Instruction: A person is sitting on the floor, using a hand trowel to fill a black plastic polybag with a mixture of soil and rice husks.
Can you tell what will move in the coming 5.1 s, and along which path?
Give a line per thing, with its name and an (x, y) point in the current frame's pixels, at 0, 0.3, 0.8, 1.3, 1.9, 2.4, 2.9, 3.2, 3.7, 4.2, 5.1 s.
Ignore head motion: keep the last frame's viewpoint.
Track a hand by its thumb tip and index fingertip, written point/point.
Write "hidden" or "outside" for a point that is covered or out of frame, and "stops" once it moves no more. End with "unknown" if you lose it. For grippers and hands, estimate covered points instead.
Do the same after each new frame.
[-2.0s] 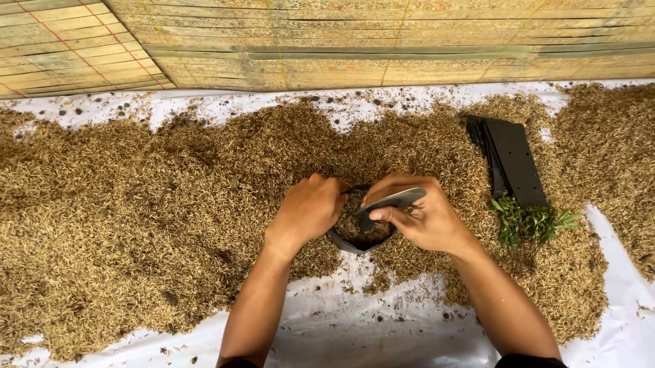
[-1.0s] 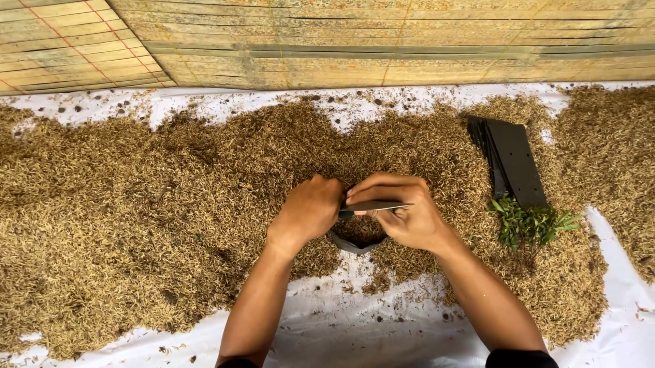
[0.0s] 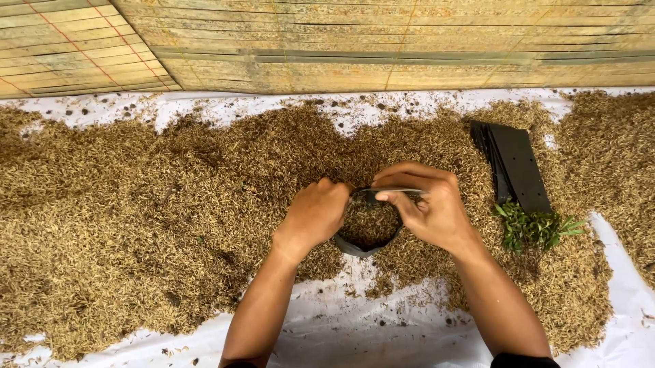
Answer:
dark hand trowel: (389, 191) (411, 193) (425, 205) (418, 227) (394, 233) (411, 202) (376, 202) (390, 192) (415, 205) (391, 224) (380, 197)
right hand: (382, 189)/(378, 186) (394, 191)/(390, 185) (410, 202)/(404, 199) (402, 227)/(394, 222) (382, 226)/(372, 227) (391, 200)/(387, 194) (364, 200)/(357, 196) (379, 188)/(373, 185) (402, 209)/(395, 206) (373, 224)/(365, 222) (368, 194)/(362, 192)

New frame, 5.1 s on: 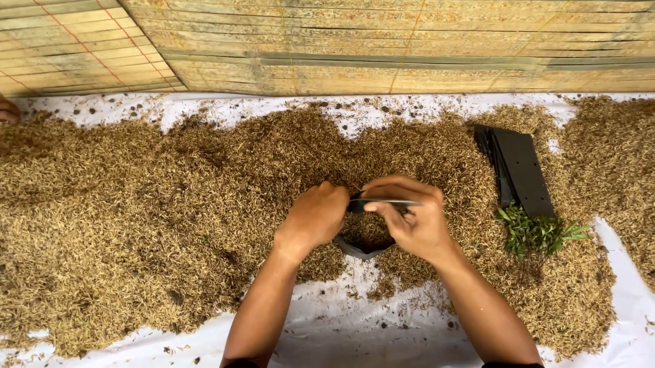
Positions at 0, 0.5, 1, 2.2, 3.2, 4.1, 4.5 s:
dark hand trowel: (381, 201) (380, 193) (396, 186) (398, 204) (375, 222) (412, 211) (404, 231)
right hand: (370, 198)/(364, 196) (369, 192)/(363, 188) (385, 187)/(380, 183) (385, 204)/(380, 200) (369, 222)/(361, 220) (400, 212)/(393, 210) (392, 226)/(384, 225)

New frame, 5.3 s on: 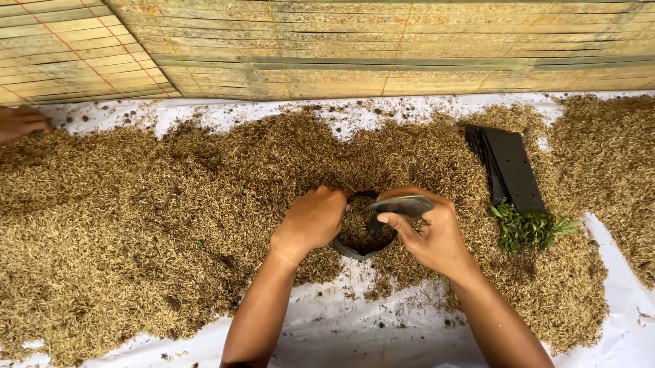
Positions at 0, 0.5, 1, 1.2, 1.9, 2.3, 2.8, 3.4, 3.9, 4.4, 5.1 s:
dark hand trowel: (397, 206) (365, 109) (309, 112) (307, 121) (377, 150) (370, 163) (395, 169) (417, 175) (373, 176) (405, 169) (394, 214)
left hand: (330, 218)/(335, 216) (330, 220)/(336, 216) (328, 217)/(331, 219) (329, 218)/(332, 218) (332, 220)/(334, 219) (330, 220)/(334, 219) (330, 216)/(335, 216) (344, 212)/(346, 204) (337, 216)/(336, 208) (336, 209)/(339, 202) (333, 205)/(334, 214)
right hand: (385, 213)/(378, 208) (389, 130)/(388, 122) (330, 119)/(326, 112) (331, 129)/(319, 121) (414, 156)/(401, 150) (396, 174)/(390, 172) (430, 187)/(416, 182) (458, 177)/(454, 167) (392, 185)/(388, 181) (427, 181)/(423, 176) (414, 219)/(432, 229)

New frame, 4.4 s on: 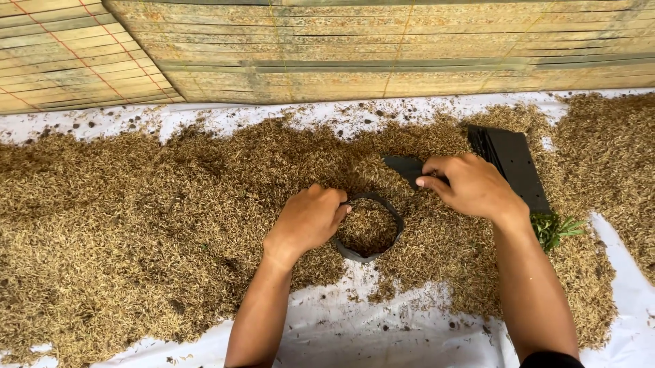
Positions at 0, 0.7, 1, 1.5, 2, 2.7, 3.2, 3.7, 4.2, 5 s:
dark hand trowel: (407, 169) (397, 214) (397, 223) (418, 221) (401, 211) (405, 181) (389, 192) (386, 198) (380, 200) (374, 196)
left hand: (338, 210)/(342, 203) (335, 205)/(336, 215) (335, 201)/(335, 215) (335, 201)/(333, 216) (327, 202)/(331, 217) (329, 213)/(338, 213) (331, 217)/(337, 212) (329, 212)/(336, 207) (338, 207)/(347, 202) (349, 203)/(360, 194)
right hand: (430, 181)/(425, 176) (417, 219)/(435, 228) (422, 221)/(437, 226) (452, 221)/(473, 212) (456, 198)/(447, 197) (431, 190)/(420, 188) (375, 195)/(371, 196) (373, 194)/(367, 196) (364, 197)/(360, 197) (366, 192)/(361, 191)

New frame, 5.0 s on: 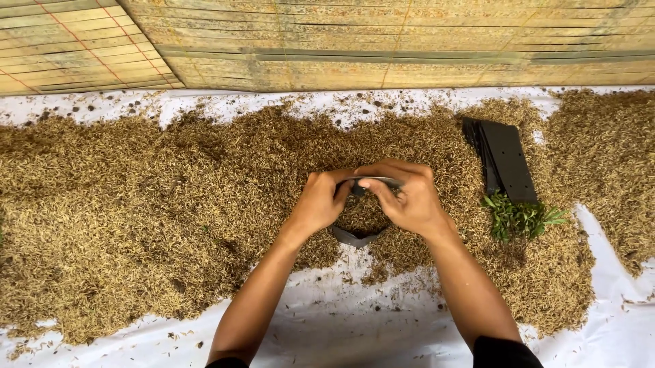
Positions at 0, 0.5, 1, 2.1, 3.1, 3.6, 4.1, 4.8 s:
dark hand trowel: (370, 182) (376, 180) (374, 181) (372, 215) (401, 197) (391, 205) (414, 186) (387, 230)
left hand: (345, 190)/(357, 181) (354, 190)/(367, 184) (313, 200)/(346, 179) (341, 233)/(339, 181) (384, 242)/(332, 190) stops
right hand: (363, 178)/(358, 176) (373, 179)/(367, 177) (370, 185)/(362, 183) (368, 212)/(360, 213) (392, 195)/(385, 195) (380, 200)/(374, 201) (404, 182)/(398, 183) (382, 223)/(368, 225)

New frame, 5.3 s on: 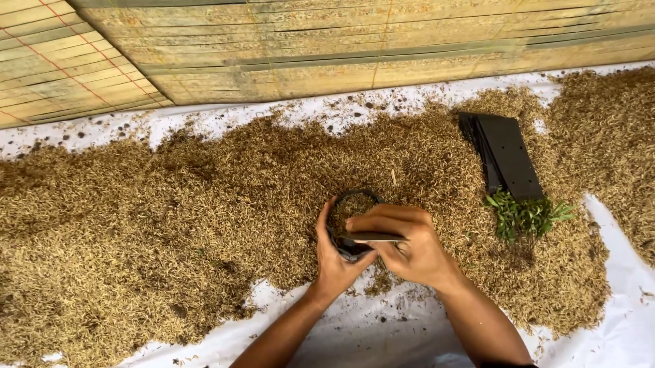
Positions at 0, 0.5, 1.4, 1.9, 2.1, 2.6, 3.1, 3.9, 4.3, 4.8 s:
dark hand trowel: (372, 238) (353, 222) (389, 210) (394, 213) (394, 205) (371, 189) (355, 204) (386, 214) (356, 228) (379, 204)
left hand: (381, 247)/(328, 202) (380, 254)/(325, 194) (322, 195)/(368, 183) (331, 195)/(372, 187) (334, 194)/(371, 187) (317, 194)/(363, 180) (320, 195)/(362, 180) (320, 196)/(361, 181) (317, 196)/(363, 182) (315, 194)/(362, 185)
right hand: (364, 233)/(350, 232) (349, 217)/(339, 218) (375, 212)/(368, 212) (379, 209)/(373, 212) (383, 201)/(377, 200) (366, 190)/(359, 189) (349, 203)/(342, 200) (372, 212)/(367, 209) (346, 229)/(341, 227) (368, 200)/(361, 200)

